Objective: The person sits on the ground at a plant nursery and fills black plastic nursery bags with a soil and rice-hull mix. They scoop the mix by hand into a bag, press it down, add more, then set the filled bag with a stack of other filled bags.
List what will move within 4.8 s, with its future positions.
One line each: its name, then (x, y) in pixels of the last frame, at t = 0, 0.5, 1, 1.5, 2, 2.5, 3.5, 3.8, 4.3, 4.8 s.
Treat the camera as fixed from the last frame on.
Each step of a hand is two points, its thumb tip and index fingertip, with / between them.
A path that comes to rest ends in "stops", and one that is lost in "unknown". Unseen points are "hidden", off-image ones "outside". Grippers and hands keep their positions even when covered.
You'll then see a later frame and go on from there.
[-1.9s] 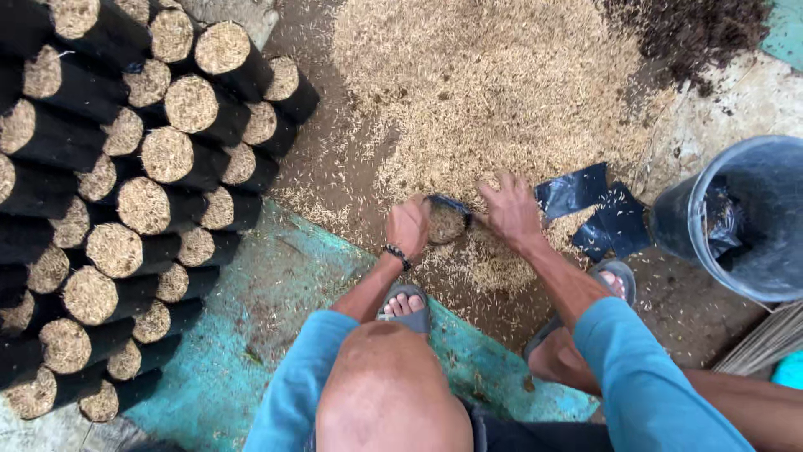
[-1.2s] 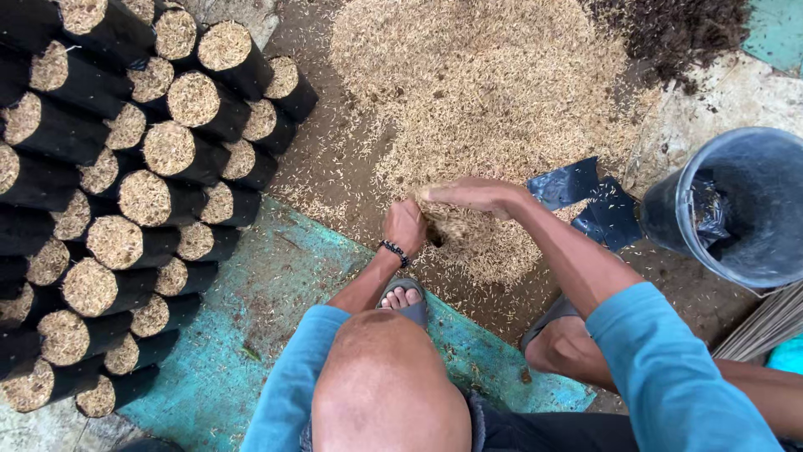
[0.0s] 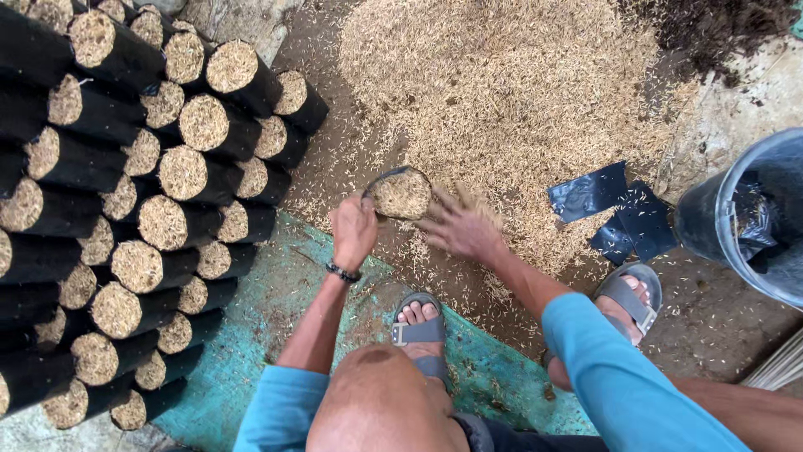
black nursery bag with rice-hull mix: (400, 195) (461, 223) (467, 232) (460, 236) (468, 233) (465, 240) (467, 239) (464, 239) stops
left hand: (367, 198)/(371, 208) (438, 225)/(425, 217) (447, 209)/(447, 214) (433, 221)/(441, 219) (442, 211)/(448, 209) (443, 233)/(439, 225) (447, 210)/(454, 207) (443, 220)/(456, 208) (448, 214)/(451, 210) (437, 219)/(434, 214)
right hand: (430, 242)/(421, 220) (490, 209)/(487, 188) (518, 162)/(493, 162) (469, 207)/(462, 196) (462, 215)/(460, 201) (461, 225)/(456, 212) (464, 223)/(460, 213) (466, 223)/(459, 216) (464, 221)/(461, 214) (458, 221)/(456, 210)

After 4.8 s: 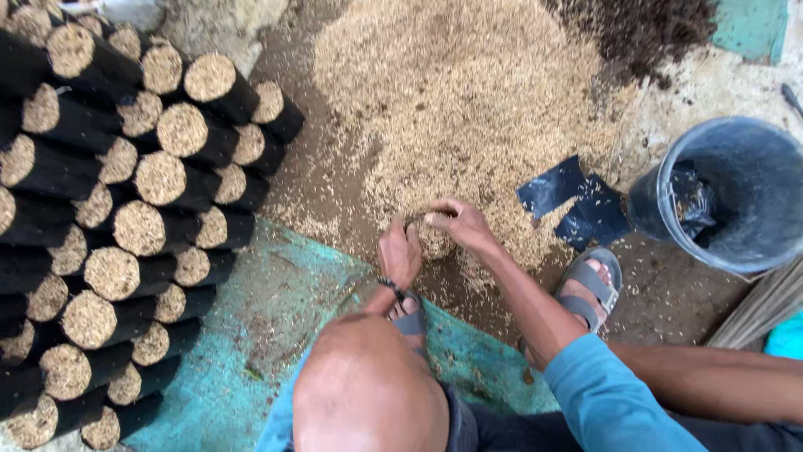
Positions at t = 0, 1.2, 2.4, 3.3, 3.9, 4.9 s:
black nursery bag with rice-hull mix: (433, 236) (433, 234) (430, 226) (433, 223) (434, 224) (413, 233)
left hand: (410, 222)/(407, 217) (411, 220)/(419, 218) (424, 229)/(404, 214) (425, 221)/(410, 203) (425, 220)/(406, 204) (394, 210)/(402, 209)
right hand: (429, 222)/(427, 212) (433, 221)/(429, 215) (439, 213)/(443, 202) (489, 177)/(479, 179) (442, 197)/(443, 183) (406, 238)/(409, 201)

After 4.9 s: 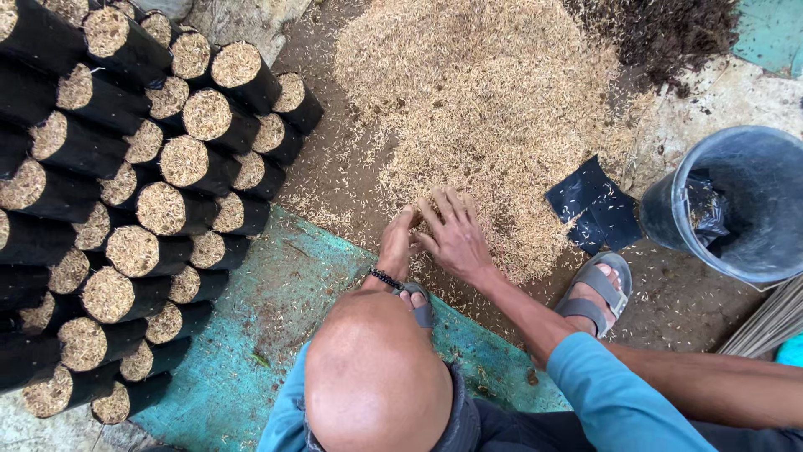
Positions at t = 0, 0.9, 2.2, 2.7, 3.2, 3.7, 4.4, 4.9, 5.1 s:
black nursery bag with rice-hull mix: (424, 232) (427, 239) (435, 227) (446, 220) (442, 219) (388, 215) (12, 272) (42, 279) (28, 278)
left hand: (407, 208)/(414, 208) (407, 216)/(416, 219) (421, 220)/(416, 218) (417, 221)/(414, 233) (419, 220)/(414, 232) (366, 224)/(364, 232) outside outside (4, 276)/outside
right hand: (417, 237)/(422, 200) (421, 214)/(425, 211) (432, 238)/(435, 206) (471, 219)/(482, 230) (470, 217)/(478, 226) (409, 203)/(421, 215) (411, 221)/(421, 221) (422, 228)/(430, 228) (424, 231)/(432, 231)

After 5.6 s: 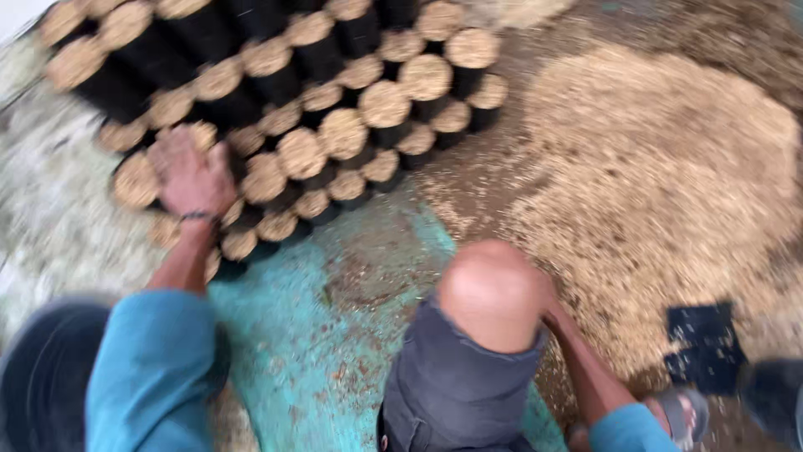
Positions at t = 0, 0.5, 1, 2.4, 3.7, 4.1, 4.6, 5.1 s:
empty black plastic nursery bag: (700, 323) (700, 323) (698, 322) (597, 214) (609, 230) (597, 229) stops
left hand: (219, 148)/(178, 127) (328, 117)/(299, 79) (651, 210)/(668, 179) (577, 199)/(571, 187) (609, 233)/(613, 221) (584, 220)/(585, 220) (593, 231)/(596, 225) (580, 222)/(587, 219)
right hand: (510, 281)/(515, 282) (667, 293)/(676, 291) (698, 313)/(699, 310) (638, 244)/(631, 243) (640, 241)/(646, 238) (635, 242)/(633, 233) (626, 244)/(652, 218) (629, 247)/(628, 240)

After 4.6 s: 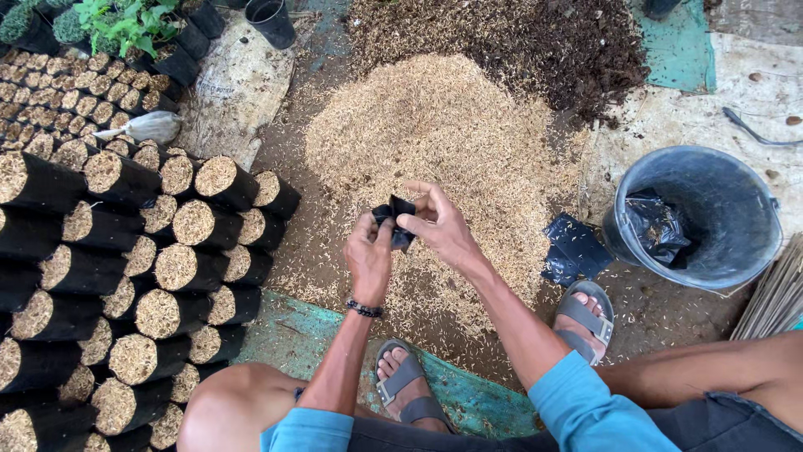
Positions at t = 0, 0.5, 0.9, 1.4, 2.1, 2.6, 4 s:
empty black plastic nursery bag: (395, 222) (406, 219) (403, 221) (406, 225) (407, 233) (387, 218) (382, 257)
left hand: (389, 224)/(389, 218) (376, 224)/(378, 219) (381, 225)/(374, 214) (379, 231)/(377, 224) (388, 246)/(378, 224) (375, 231)/(352, 221) (366, 251)/(362, 239)
right hand: (402, 221)/(410, 188) (425, 214)/(421, 210) (425, 215)/(419, 194) (429, 214)/(417, 196) (432, 222)/(422, 214) (416, 226)/(411, 205) (403, 271)/(401, 248)

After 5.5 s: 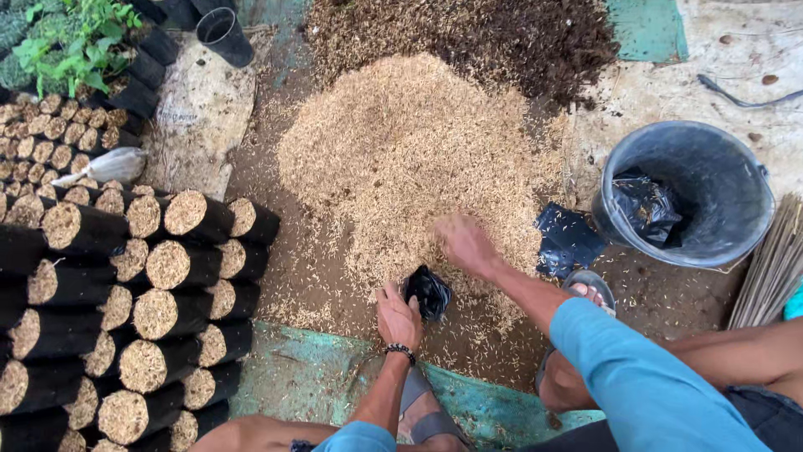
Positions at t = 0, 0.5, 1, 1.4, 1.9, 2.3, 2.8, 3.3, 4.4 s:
empty black plastic nursery bag: (427, 293) (424, 298) (425, 288) (416, 278) (421, 286) (425, 293) (422, 297) (430, 303) (435, 302)
gray-blue plastic bucket: (684, 195) (684, 195) (684, 195) (684, 195) (684, 195) (684, 195) (684, 195) (684, 195) (629, 126)
left hand: (413, 297)/(396, 285) (406, 289)/(398, 289) (404, 281)/(397, 283) (394, 273)/(386, 278) (397, 282)/(390, 285) (401, 289)/(396, 297) (398, 294)/(391, 301) (407, 287)/(400, 294) (410, 287)/(403, 296)
right hand: (440, 228)/(431, 226) (448, 230)/(442, 194) (405, 242)/(401, 196) (417, 215)/(429, 188) (425, 215)/(437, 186) (445, 215)/(445, 196) (432, 269)/(428, 237) (531, 161)/(563, 126) (596, 169)/(591, 152)

